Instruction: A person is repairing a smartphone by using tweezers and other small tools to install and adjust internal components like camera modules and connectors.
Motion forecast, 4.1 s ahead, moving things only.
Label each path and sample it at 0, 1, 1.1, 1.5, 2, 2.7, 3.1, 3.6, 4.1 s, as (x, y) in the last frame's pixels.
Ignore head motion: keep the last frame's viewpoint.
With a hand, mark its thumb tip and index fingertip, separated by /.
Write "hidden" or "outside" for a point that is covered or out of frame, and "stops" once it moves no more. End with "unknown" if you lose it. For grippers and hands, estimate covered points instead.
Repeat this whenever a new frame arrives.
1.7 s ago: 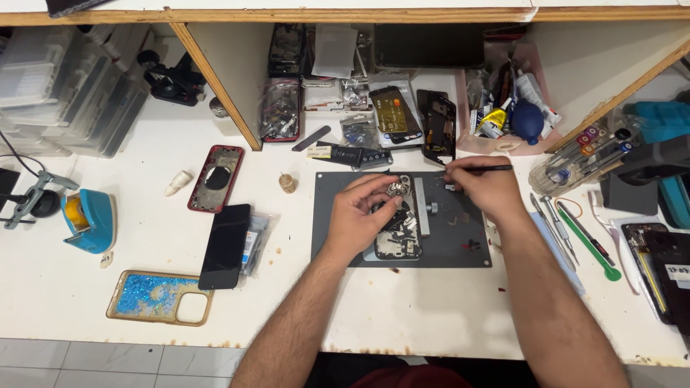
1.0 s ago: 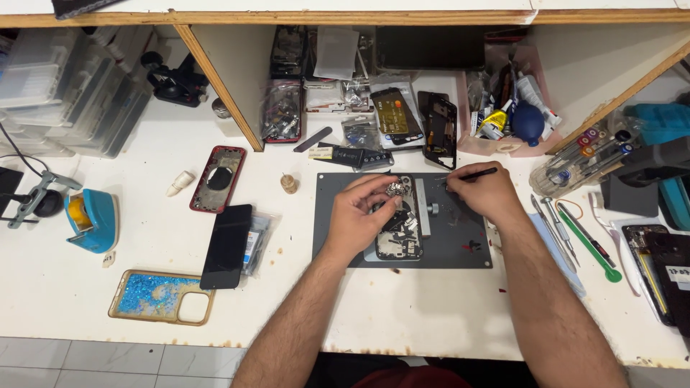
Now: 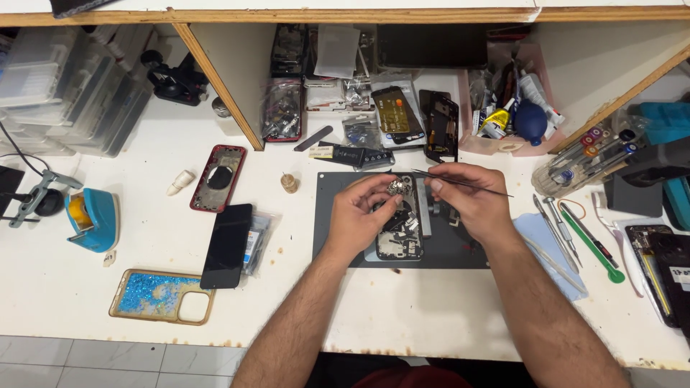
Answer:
black tweezers: (464, 183) (459, 188) (459, 188) (461, 188) (456, 193) (454, 196) (453, 196) (455, 196) (458, 191)
right hand: (430, 184)/(432, 170) (426, 188)/(426, 175) (427, 187)/(427, 174) (430, 185)/(429, 172) (423, 194)/(421, 182) (419, 194)/(417, 185) (419, 193)/(417, 185) (420, 191)/(418, 185) (427, 190)/(425, 179)

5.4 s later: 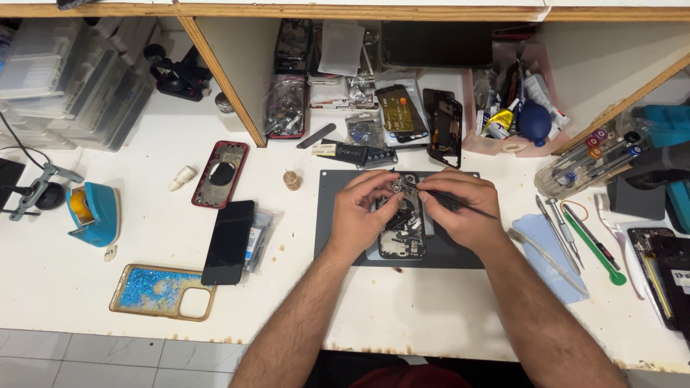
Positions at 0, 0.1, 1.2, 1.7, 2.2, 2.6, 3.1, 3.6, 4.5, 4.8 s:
black tweezers: (455, 202) (455, 201) (458, 194) (455, 198) (454, 190) (461, 185) (454, 194) (452, 198) (442, 195) (478, 177)
small metal rear camera module: (400, 185) (400, 186) (400, 186) (400, 186) (399, 186) (399, 186) (398, 184) (401, 184) (405, 186) (440, 163)
right hand: (421, 192)/(420, 187) (422, 191)/(420, 186) (427, 190)/(426, 181) (422, 193)/(420, 184) (423, 188)/(422, 180) (432, 183)/(428, 175) (420, 192)/(421, 180) (419, 194)/(420, 184) (408, 202)/(413, 175) (438, 179)/(447, 153)

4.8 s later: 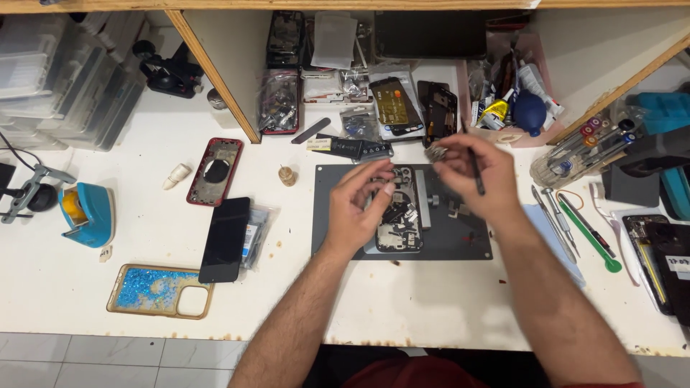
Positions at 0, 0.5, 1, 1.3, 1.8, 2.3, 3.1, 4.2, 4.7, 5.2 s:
black tweezers: (474, 167) (462, 179) (460, 179) (486, 165) (500, 163) (494, 185) (476, 195) hidden (477, 191) (477, 191)
small metal rear camera module: (436, 154) (442, 181) (439, 180) (460, 163) (490, 167) (485, 168) (475, 170) stops
left hand: (393, 186)/(389, 158) (380, 179)/(379, 163) (379, 180)/(380, 167) (371, 175)/(373, 164) (368, 173)/(372, 163) (367, 172)/(371, 164) (364, 180)/(365, 169) (334, 177)/(335, 168) (357, 176)/(363, 171) (359, 173)/(365, 170)
right hand: (434, 170)/(443, 144) (449, 185)/(443, 164) (445, 184)/(440, 165) (464, 171)/(462, 153) (494, 169)/(487, 158) (498, 198)/(481, 178) (487, 201)/(475, 184) (424, 192)/(418, 177) (407, 170)/(400, 170) (410, 167)/(401, 167)

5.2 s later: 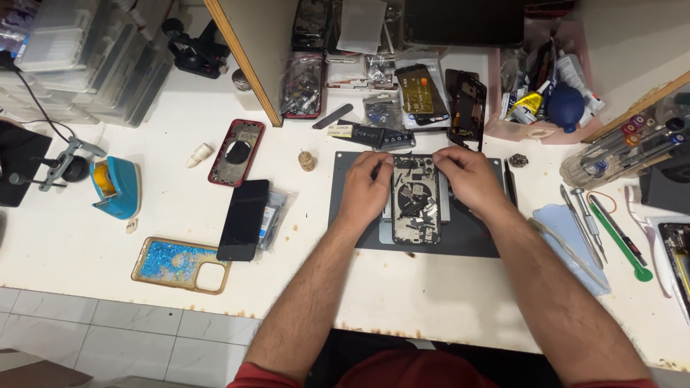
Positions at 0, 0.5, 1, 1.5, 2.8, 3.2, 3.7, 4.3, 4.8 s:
small phone component with flex cables: (427, 208) (427, 208) (427, 208) (421, 200) (423, 184) (432, 169) (437, 156) (423, 170) (430, 180)
left hand: (388, 159)/(394, 156) (390, 159)/(393, 155) (391, 161)/(393, 156) (389, 160)/(393, 155) (412, 194)/(418, 176) (413, 199)/(419, 185) (411, 184)/(415, 178) (413, 172)/(416, 158) (427, 181)/(425, 167)
right hand: (440, 156)/(430, 156) (437, 158)/(430, 154) (432, 210)/(421, 187) (426, 208)/(419, 195) (434, 194)/(432, 177) (441, 181)/(442, 161) (444, 171)/(448, 150) (432, 179)/(432, 159) (423, 198)/(428, 176)

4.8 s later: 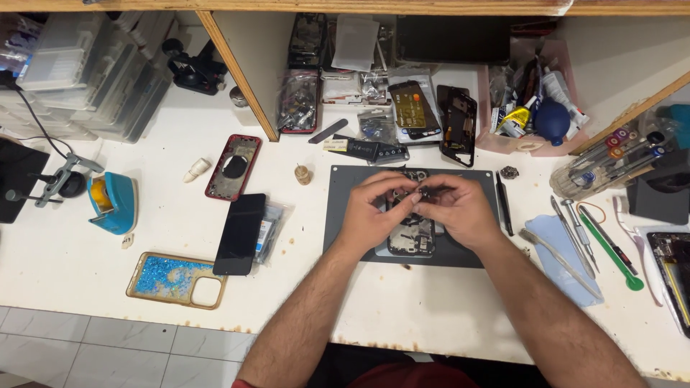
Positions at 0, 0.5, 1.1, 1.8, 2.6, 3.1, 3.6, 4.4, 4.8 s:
black tweezers: (503, 203) (503, 203) (503, 203) (503, 203) (504, 203) (525, 182) (481, 189) (458, 202) (456, 202)
small phone component with flex cables: (423, 193) (422, 195) (417, 186) (416, 187) (403, 187) stops
left hand: (419, 196)/(417, 182) (409, 196)/(410, 177) (406, 189)/(404, 173) (407, 191)/(401, 172) (403, 187)/(398, 172) (403, 189)/(398, 177) (404, 191)/(399, 181) (398, 190)/(394, 179) (398, 190)/(395, 179)
right hand: (417, 211)/(421, 190) (410, 204)/(417, 185) (418, 197)/(425, 173) (419, 199)/(424, 174) (499, 204)/(510, 194) (522, 174)/(512, 151) (455, 190)/(457, 178) (434, 203)/(437, 193) (432, 203)/(434, 193)

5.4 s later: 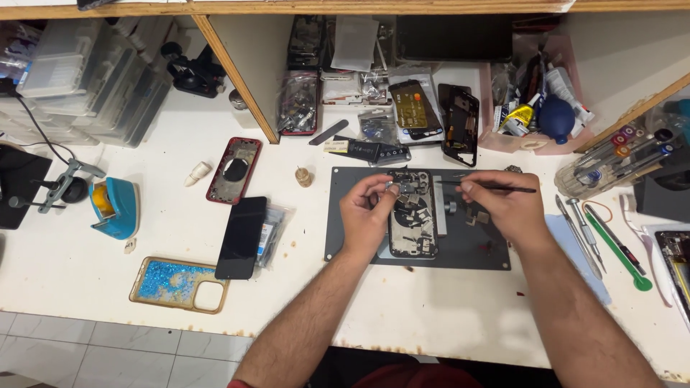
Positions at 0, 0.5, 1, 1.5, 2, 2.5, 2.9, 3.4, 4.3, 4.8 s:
black tweezers: (488, 185) (474, 195) (480, 198) (463, 200) (465, 201) (484, 189) (479, 192) (466, 199) stops
right hand: (464, 186)/(465, 179) (452, 202)/(452, 188) (450, 200)/(453, 189) (440, 202)/(440, 191) (440, 201)/(442, 192) (461, 189)/(461, 182) (457, 199)/(456, 186) (442, 200)/(443, 188) stops

